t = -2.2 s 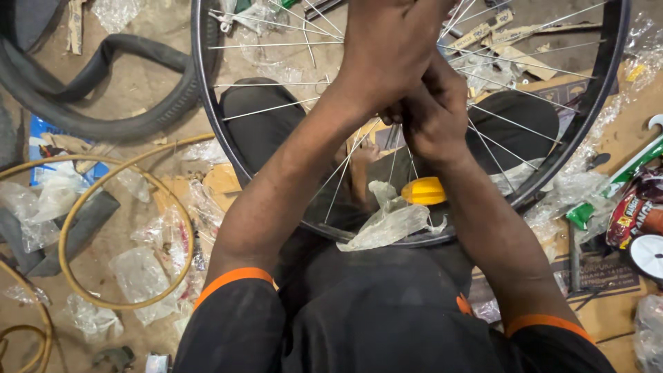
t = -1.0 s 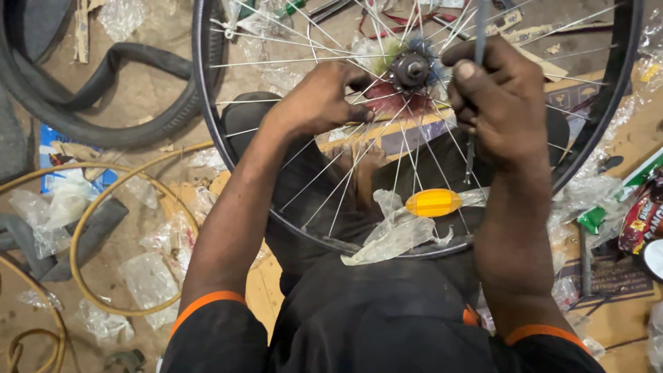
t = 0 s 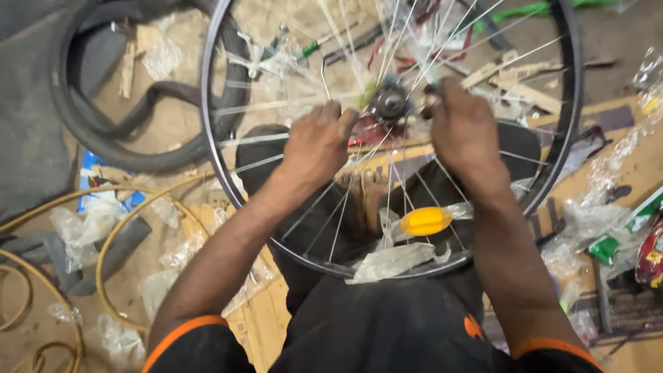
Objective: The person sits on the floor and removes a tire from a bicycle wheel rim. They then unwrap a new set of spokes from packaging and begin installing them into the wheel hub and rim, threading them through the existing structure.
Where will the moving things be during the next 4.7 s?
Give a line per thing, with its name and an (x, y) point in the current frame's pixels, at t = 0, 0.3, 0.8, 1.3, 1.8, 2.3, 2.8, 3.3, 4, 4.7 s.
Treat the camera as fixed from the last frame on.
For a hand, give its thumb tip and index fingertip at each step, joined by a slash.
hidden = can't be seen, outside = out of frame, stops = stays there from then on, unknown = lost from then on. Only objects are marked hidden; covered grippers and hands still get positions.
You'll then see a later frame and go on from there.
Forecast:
spoked bicycle wheel with orange reflector: (391, 102) (380, 106) (360, 62) (372, 83) (379, 54) (378, 48) (381, 63) (383, 60) (377, 66) (388, 59)
bundle of silver spokes: (427, 73) (388, 64) (389, 21) (376, 77) (369, 69) (394, 71) (423, 74) (408, 75) (406, 83) hidden
translucent plastic wrapper strip: (396, 256) (399, 258) (442, 209) (432, 224) (425, 213) (429, 202) (429, 202) (429, 202) (429, 202) (441, 208)
left hand: (342, 128)/(352, 116) (340, 141)/(336, 122) (364, 105)/(364, 95) (372, 155)/(352, 133) (366, 145)/(338, 109) (379, 126)/(351, 106) (363, 157)/(356, 128) (381, 161)/(367, 137) (393, 134)/(382, 119) (392, 126)/(394, 114)
right hand: (435, 97)/(440, 95) (407, 96)/(414, 88) (414, 71)/(416, 69) (398, 122)/(395, 116) (392, 113)/(391, 111) (402, 107)/(402, 107) (418, 107)/(423, 101) (391, 116)/(419, 103) (401, 108)/(416, 107) (495, 182)/(504, 163)

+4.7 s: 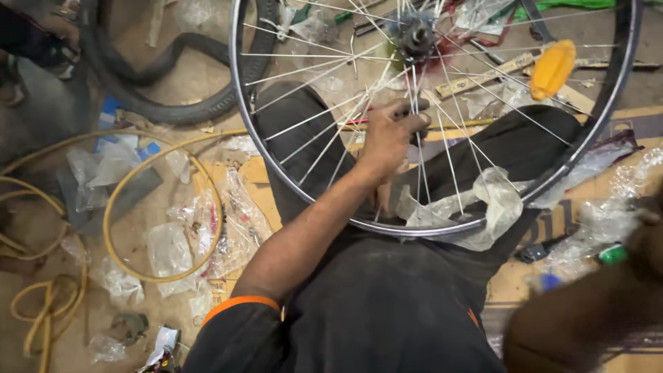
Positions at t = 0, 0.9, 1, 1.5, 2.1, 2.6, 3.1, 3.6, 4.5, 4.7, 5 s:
spoked bicycle wheel with orange reflector: (430, 50) (425, 52) (417, 68) (402, 95) (393, 91) (403, 72) (396, 72) (413, 57) (416, 35) (403, 41) (391, 55)
translucent plastic wrapper strip: (479, 207) (445, 210) (449, 206) (468, 217) (492, 252) stops
left hand: (426, 120)/(428, 107) (428, 113)/(427, 96) (427, 111)/(423, 96) (433, 114)/(430, 104) (433, 113)/(431, 99) (431, 112)/(427, 102) (435, 112)/(438, 103) (426, 129)/(432, 112) (393, 108)/(380, 90) (422, 120)/(412, 104) (458, 163)/(466, 147)
right hand: (529, 187)/(542, 169) (622, 250)/(638, 242) (605, 242)/(621, 229) (469, 250)/(493, 240) (560, 306)/(572, 299) (532, 158)/(540, 158) (432, 165)/(471, 124) (451, 146)/(467, 111) (460, 172)/(463, 142) (455, 175)/(457, 149) (476, 162)/(484, 151)

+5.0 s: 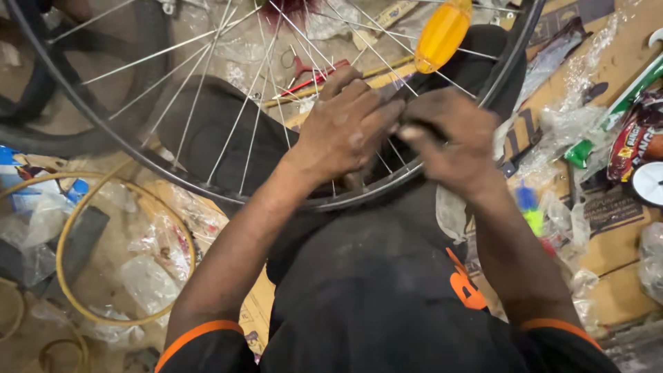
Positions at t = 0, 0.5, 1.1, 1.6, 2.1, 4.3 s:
spoked bicycle wheel with orange reflector: (278, 21) (277, 50) (278, 56) (287, 53) (283, 45) (319, 5)
left hand: (397, 131)/(400, 112) (409, 146)/(387, 132) (404, 138)/(387, 128) (399, 126)/(390, 115) (402, 123)/(390, 114) outside
right hand: (415, 127)/(420, 112) (488, 92)/(481, 86) (490, 91)/(483, 87) (509, 85)/(506, 80) (500, 85)/(498, 79) (409, 83)/(409, 64)

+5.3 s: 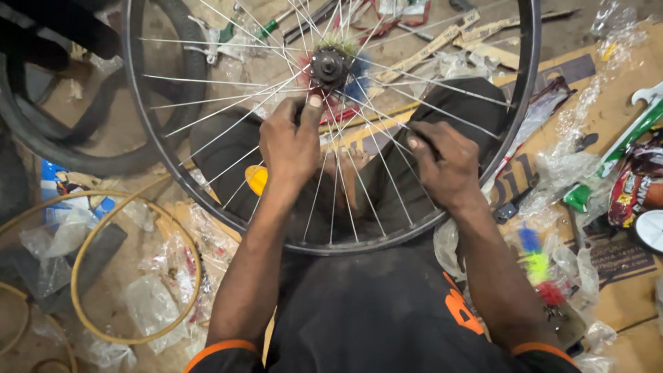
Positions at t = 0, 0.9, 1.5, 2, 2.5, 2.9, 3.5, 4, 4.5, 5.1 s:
spoked bicycle wheel with orange reflector: (331, 70) (334, 60) (338, 48) (348, 67) (346, 72) (347, 63) (343, 72) (350, 69) (358, 63) (343, 88)
left hand: (315, 101)/(308, 105) (305, 77)/(287, 66) (307, 84)/(301, 98) (308, 60)/(290, 64) (158, 116)/(145, 112) (261, 118)/(247, 110) (187, 117)/(171, 112) (184, 111)/(170, 109) (8, 70)/outside (316, 105)/(299, 117)
right hand: (413, 138)/(415, 125) (437, 144)/(442, 137) (411, 166)/(419, 152) (431, 144)/(437, 136) (420, 147)/(428, 136) (378, 172)/(385, 153) (369, 163)/(376, 129) (365, 156)/(375, 126) (372, 134)/(377, 113) (571, 142)/(588, 133)

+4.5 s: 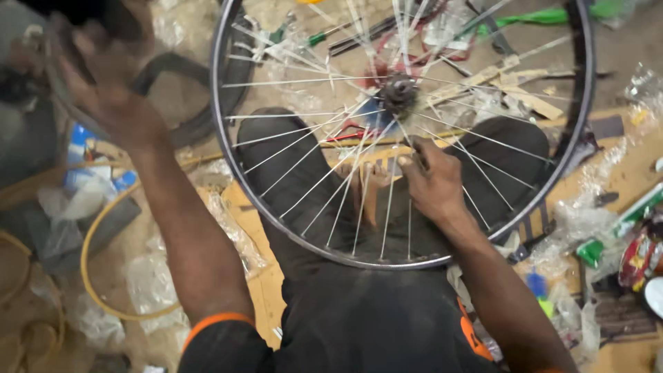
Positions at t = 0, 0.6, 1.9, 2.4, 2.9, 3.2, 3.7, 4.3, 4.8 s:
spoked bicycle wheel with orange reflector: (400, 93) (386, 112) (373, 57) (404, 88) (378, 82) (385, 79) (398, 90) (411, 85) (367, 53)
left hand: (100, 50)/(75, 29) (360, 123)/(339, 133) (79, 113)/(129, 67) (376, 137)/(364, 134) (356, 128)/(352, 114) (370, 129)/(357, 111) (380, 143)/(365, 119) (393, 138)/(375, 117) (348, 103)/(343, 94)
right hand: (403, 159)/(410, 140) (590, 193)/(606, 187) (437, 117)/(438, 93) (422, 137)/(424, 119) (532, 192)/(533, 189) (470, 223)/(471, 224) (484, 207)/(484, 207) (538, 210)/(537, 206) (560, 195)/(558, 185)

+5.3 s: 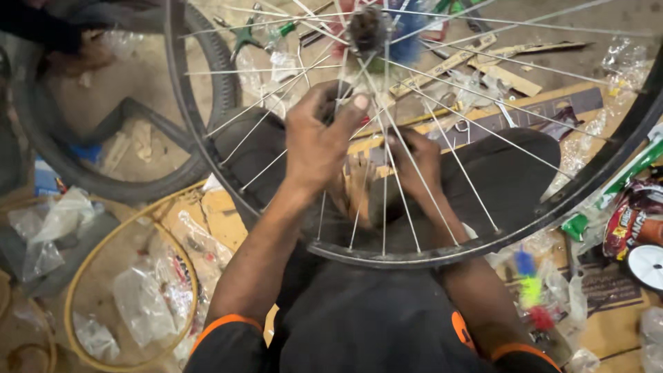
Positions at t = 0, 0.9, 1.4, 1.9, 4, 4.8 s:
spoked bicycle wheel with orange reflector: (399, 41) (377, 66) (378, 68) (373, 68) (375, 58) (371, 53)
left hand: (362, 100)/(353, 87) (375, 128)/(353, 102) (378, 131)/(351, 106) (377, 132)/(353, 107) (367, 29)/(356, 35) (344, 24)/(345, 52)
right hand: (390, 140)/(388, 135) (367, 128)/(365, 124) (362, 130)/(361, 127) (361, 122)/(365, 114) (373, 96)/(371, 85) (376, 109)/(371, 87)

